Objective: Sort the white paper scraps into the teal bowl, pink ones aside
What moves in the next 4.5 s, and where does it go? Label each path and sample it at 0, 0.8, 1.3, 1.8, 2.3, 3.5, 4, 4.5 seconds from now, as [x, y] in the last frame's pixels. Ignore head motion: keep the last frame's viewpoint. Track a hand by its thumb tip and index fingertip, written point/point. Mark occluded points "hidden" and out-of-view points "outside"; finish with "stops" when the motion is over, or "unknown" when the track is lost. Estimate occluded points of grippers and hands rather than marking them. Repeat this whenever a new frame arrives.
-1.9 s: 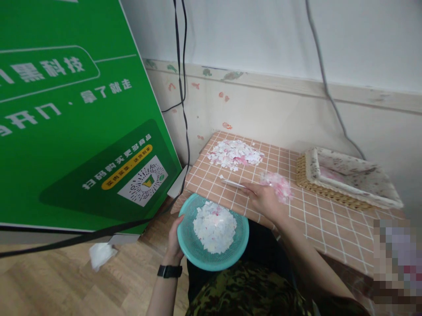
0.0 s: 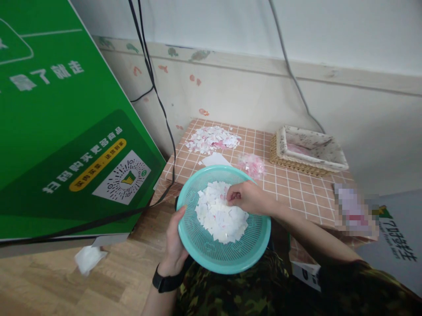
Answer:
small pink paper scrap: [228, 201] [241, 187] [254, 158] hidden hidden hidden hidden hidden
left hand: [186, 207]/[193, 206] [181, 207]/[188, 204] [179, 210]/[186, 207] [181, 211]/[189, 206] [180, 210]/[190, 204] [179, 211]/[189, 205] [178, 213]/[185, 211] [181, 212]/[189, 210]
right hand: [230, 203]/[230, 204] [242, 182]/[240, 181] [259, 160]/[253, 157] [248, 182]/[242, 187] [237, 207]/[238, 212] [242, 190]/[235, 195] [253, 160]/[248, 163] [224, 202]/[227, 200]

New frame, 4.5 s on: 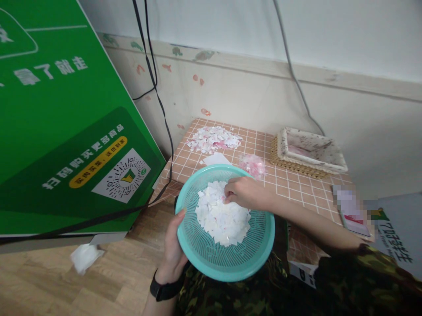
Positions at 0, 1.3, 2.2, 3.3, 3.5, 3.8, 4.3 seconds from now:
teal plastic bowl: [225, 223] [223, 229] [225, 229] [196, 244] [192, 241] [198, 236] [206, 231]
white card: [216, 160] [216, 160] [216, 160] [218, 166] [223, 161] [220, 157] [224, 176]
left hand: [185, 210]/[193, 208] [183, 214]/[190, 213] [183, 215]/[189, 214] [159, 240]/[164, 240] [158, 237]/[161, 237] [170, 228]/[174, 227] [180, 219]/[185, 218]
right hand: [226, 201]/[229, 199] [237, 189]/[235, 192] [236, 188]/[234, 192] [221, 173]/[229, 159] [226, 157]/[231, 154] [223, 153]/[225, 151] [229, 169]/[229, 167]

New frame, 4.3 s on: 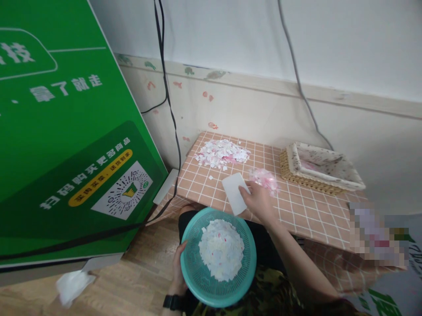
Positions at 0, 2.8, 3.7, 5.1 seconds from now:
teal plastic bowl: [218, 257] [218, 247] stops
white card: [236, 193] [217, 164] [217, 161] [223, 172]
left hand: [189, 242]/[193, 241] [187, 238]/[193, 235] [188, 238]/[194, 235] [188, 235]/[191, 230]
right hand: [242, 187]/[242, 184] [224, 163]/[225, 166] [224, 159]/[226, 162] [231, 172]/[231, 173]

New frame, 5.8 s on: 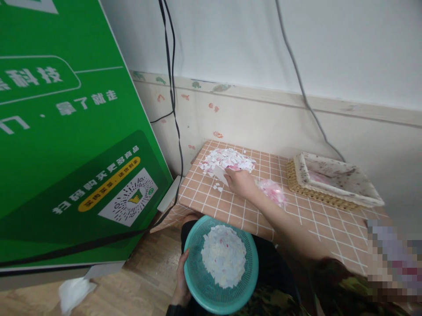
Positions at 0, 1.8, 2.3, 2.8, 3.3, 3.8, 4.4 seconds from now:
teal plastic bowl: [221, 264] hidden hidden [221, 264] [210, 257] [210, 253] [214, 251]
white card: [221, 175] [208, 166] [209, 170] [204, 176] [222, 187] [225, 194] [221, 212]
right hand: [227, 176]/[228, 176] [214, 163]/[214, 165] [216, 166]/[214, 167] [211, 179]/[210, 177] [234, 193]/[227, 184] [242, 201]/[232, 189] [235, 223]/[224, 211]

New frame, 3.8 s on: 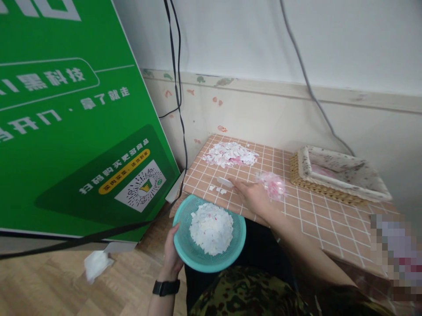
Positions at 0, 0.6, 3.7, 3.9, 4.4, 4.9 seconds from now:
teal plastic bowl: [209, 233] [213, 232] [222, 242] [220, 244] [221, 246] [222, 249]
white card: [225, 183] [219, 197] [265, 155] [262, 157] [253, 162] [250, 163]
left hand: [182, 225]/[187, 221] [186, 228]/[191, 224] [195, 238]/[197, 233] [193, 238]/[195, 235] [195, 237]/[198, 237] [196, 237]/[200, 237]
right hand: [240, 189]/[231, 178] [231, 208]/[222, 197] [267, 147]/[266, 144] [263, 150]/[262, 147] [255, 156]/[252, 152] [249, 157]/[247, 153]

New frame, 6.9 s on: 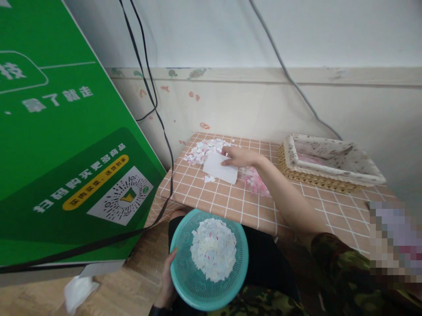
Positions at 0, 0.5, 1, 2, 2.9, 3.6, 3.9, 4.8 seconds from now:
white card: [220, 168] [236, 163] [245, 166] [241, 165] [246, 165] [247, 165] [250, 163] [250, 163]
right hand: [225, 163]/[223, 157] [240, 159]/[235, 152] [247, 159]/[243, 154] [244, 160]/[239, 154] [248, 159]/[244, 154] [248, 160]/[243, 154] [250, 159]/[246, 154] [251, 158]/[246, 152]

